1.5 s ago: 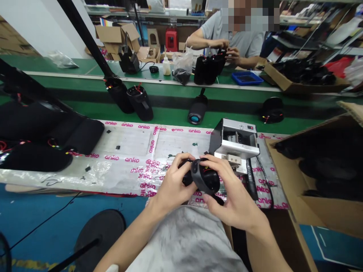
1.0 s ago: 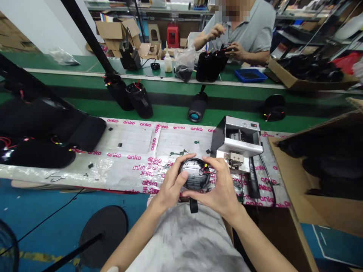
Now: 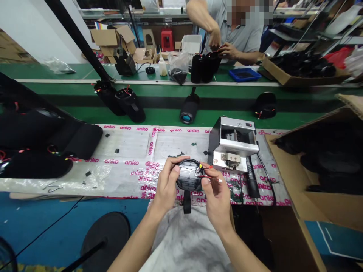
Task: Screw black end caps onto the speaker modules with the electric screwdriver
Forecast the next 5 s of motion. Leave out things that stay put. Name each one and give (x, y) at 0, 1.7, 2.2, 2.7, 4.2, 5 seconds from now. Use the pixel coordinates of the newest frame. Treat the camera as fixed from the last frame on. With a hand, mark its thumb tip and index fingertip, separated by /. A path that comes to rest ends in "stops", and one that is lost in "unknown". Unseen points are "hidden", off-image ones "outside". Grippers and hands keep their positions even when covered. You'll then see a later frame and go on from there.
black electric screwdriver: (252, 180) (341, 166) (294, 159) (220, 147) (274, 141) (318, 159)
left hand: (177, 163)/(185, 160) (184, 159)/(200, 164) (187, 159)/(202, 166) (187, 158)/(198, 171) (188, 160)/(201, 163) (205, 190)/(202, 185)
right hand: (202, 177)/(203, 173) outside/(260, 158) unknown

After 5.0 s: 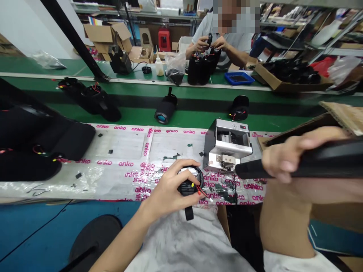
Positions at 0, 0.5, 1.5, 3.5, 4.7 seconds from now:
black electric screwdriver: (306, 162) (257, 159) (280, 155) hidden (326, 171)
left hand: (201, 192)/(198, 187) (200, 192)/(198, 189) (195, 160)/(198, 172) (202, 193)/(179, 163) (199, 189)/(178, 163)
right hand: outside/(300, 148) (265, 158)/(221, 162) unknown

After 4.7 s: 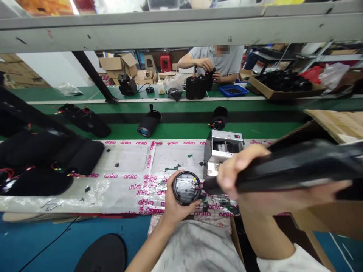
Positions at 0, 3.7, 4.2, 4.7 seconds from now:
black cylindrical speaker module: (186, 190) (150, 116) stops
black end cap with strap: (186, 187) (145, 106) stops
black electric screwdriver: (281, 172) (245, 182) stops
black cylindrical speaker module with strap: (149, 124) hidden (126, 146) (184, 179)
black end cap with strap: hidden hidden (275, 151) (296, 172)
right hand: outside/(264, 163) (235, 160)/(237, 159) (268, 148)/(274, 146) (315, 160)/(318, 161)

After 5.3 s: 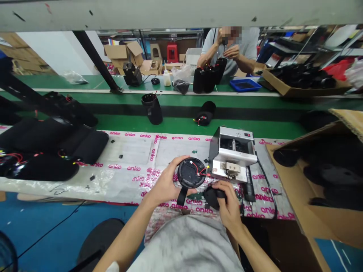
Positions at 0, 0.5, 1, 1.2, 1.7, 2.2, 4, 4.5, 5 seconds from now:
black electric screwdriver: (249, 185) (249, 185) (249, 185) (249, 185) (249, 185) (344, 191) (283, 177) (311, 176) (334, 176)
black cylindrical speaker module with strap: (191, 174) (187, 177) (142, 188) (185, 196) (201, 189) (202, 189) (203, 191) (203, 191) (197, 185)
black end cap with strap: (214, 196) (214, 200) (170, 166) stops
left hand: (197, 192)/(189, 157) (195, 192)/(179, 160) (163, 210)/(140, 159) (195, 220)/(178, 174) (192, 212)/(195, 171) (216, 172)/(221, 186) (211, 174)/(217, 184) (211, 174)/(216, 185) (206, 169)/(211, 179)
right hand: (220, 192)/(214, 188) (221, 209)/(215, 185) (176, 182)/(177, 161) (222, 190)/(218, 193) (244, 172)/(247, 170) outside/(344, 194) (258, 165)/(237, 196) unknown

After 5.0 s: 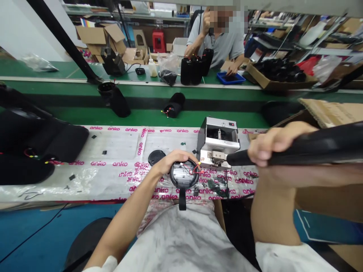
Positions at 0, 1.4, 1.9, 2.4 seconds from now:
black electric screwdriver: (298, 151) hidden (220, 137) (206, 121)
left hand: (192, 158)/(198, 168) (203, 185)/(186, 157) stops

